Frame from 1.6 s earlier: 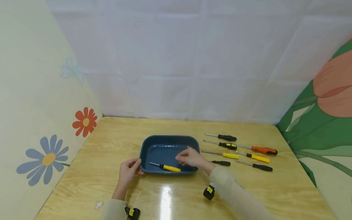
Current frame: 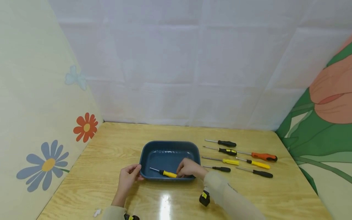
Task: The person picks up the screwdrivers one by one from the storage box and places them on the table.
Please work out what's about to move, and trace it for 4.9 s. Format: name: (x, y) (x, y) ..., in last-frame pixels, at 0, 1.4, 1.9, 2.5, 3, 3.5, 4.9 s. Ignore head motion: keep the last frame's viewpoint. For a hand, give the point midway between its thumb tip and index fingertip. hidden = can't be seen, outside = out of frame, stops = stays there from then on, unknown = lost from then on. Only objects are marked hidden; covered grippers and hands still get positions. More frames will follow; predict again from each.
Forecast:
short yellow screwdriver with black collar: (166, 174) (165, 169) (167, 167) (167, 166) (168, 167) (174, 163) (203, 160)
right hand: (178, 178) (177, 171) (177, 167) (177, 165) (179, 164) (186, 162) (216, 159)

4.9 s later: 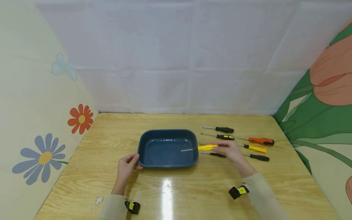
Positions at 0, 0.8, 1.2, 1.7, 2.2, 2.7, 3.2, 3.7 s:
short yellow screwdriver with black collar: (200, 149) (220, 152) (229, 155) (240, 159) (247, 161) (251, 164) stops
right hand: (214, 147) (235, 150) (246, 154) (257, 159) (265, 163) (267, 167) (267, 167) (270, 166)

